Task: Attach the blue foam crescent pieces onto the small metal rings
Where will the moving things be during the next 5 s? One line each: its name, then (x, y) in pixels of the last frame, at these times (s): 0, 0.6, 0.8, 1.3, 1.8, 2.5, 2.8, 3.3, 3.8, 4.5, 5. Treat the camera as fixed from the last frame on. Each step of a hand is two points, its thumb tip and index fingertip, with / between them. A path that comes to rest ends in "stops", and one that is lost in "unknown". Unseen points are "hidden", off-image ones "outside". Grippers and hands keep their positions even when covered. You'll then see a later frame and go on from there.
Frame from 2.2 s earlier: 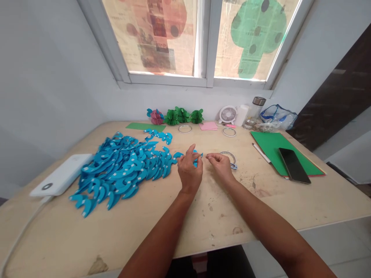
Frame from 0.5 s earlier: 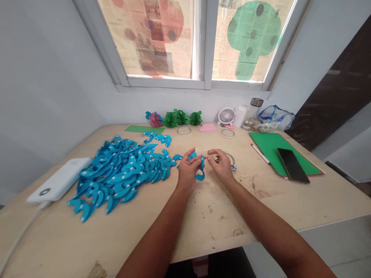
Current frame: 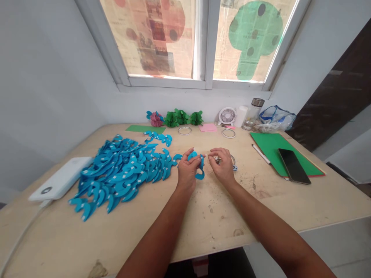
linked blue foam crescent pieces: (201, 167) (205, 167) (204, 166) (199, 168) (199, 168) (196, 167) (200, 162) (202, 161) stops
left hand: (202, 158)/(193, 149) (205, 161)/(197, 149) (204, 161)/(195, 148) (201, 161)/(193, 149) (202, 160)/(194, 149) (195, 158)/(187, 149) (198, 158)/(191, 150) (202, 159)/(202, 162) (201, 157)/(201, 162) (201, 157)/(201, 158) (201, 157)/(201, 157)
right hand: (210, 158)/(209, 157) (210, 159)/(208, 160) (210, 160)/(208, 161) (208, 162)/(206, 164) (210, 160)/(208, 161) (201, 167)/(198, 168) (205, 161)/(201, 162) (208, 157)/(205, 158) (205, 160)/(205, 162) stops

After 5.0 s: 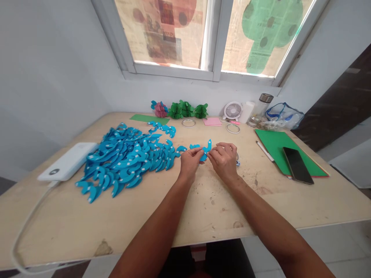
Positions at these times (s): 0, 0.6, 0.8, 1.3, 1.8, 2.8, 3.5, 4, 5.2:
right hand: (209, 153)/(209, 157) (209, 153)/(210, 158) (209, 154)/(209, 156) (210, 154)/(209, 157) (210, 154)/(208, 156) (210, 153)/(209, 158) (210, 154)/(208, 159) (210, 152)/(210, 154) (214, 150)/(212, 148)

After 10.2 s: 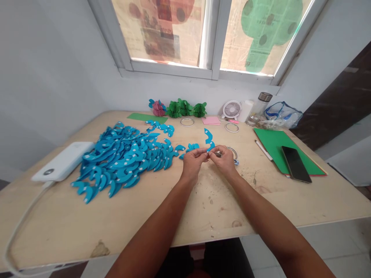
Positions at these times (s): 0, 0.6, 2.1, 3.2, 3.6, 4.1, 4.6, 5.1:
linked blue foam crescent pieces: (210, 143) (208, 143) (208, 143) (205, 151) (205, 150) (200, 152) (203, 156) (203, 157)
left hand: (209, 154)/(209, 151) (207, 154)/(208, 152) (204, 148)/(203, 147) (205, 149)/(203, 145) (205, 153)/(204, 144) (202, 148)/(199, 149) (207, 152)/(203, 153) (208, 152)/(205, 154)
right hand: (210, 153)/(210, 155) (209, 154)/(208, 156) (212, 149)/(211, 154) (209, 150)/(210, 159) (214, 147)/(214, 155) (220, 144)/(217, 151) (223, 151)/(218, 149) (221, 152)/(219, 153)

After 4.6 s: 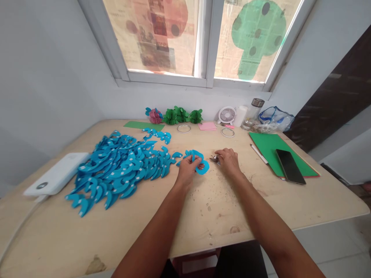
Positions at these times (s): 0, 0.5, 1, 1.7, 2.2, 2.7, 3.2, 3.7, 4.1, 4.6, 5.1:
small metal ring: hidden hidden hidden hidden (217, 150) (207, 154) (206, 155) (203, 157) (204, 157) (203, 157) hidden
right hand: (220, 156)/(215, 154) (218, 157)/(216, 158) (219, 156)/(217, 157) (221, 155)/(219, 156) (218, 153)/(217, 152) (208, 159)/(207, 154) (209, 160)/(207, 155) (206, 160)/(202, 158) (207, 160)/(203, 158) (206, 160)/(202, 158) (204, 163)/(199, 159)

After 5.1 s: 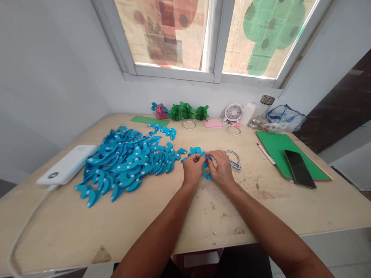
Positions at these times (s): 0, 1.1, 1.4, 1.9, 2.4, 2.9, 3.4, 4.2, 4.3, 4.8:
right hand: (209, 161)/(204, 157) (212, 160)/(207, 156) (213, 158)/(210, 153) (213, 158)/(208, 153) (215, 157)/(212, 148) (214, 158)/(211, 148) (214, 158)/(209, 153) stops

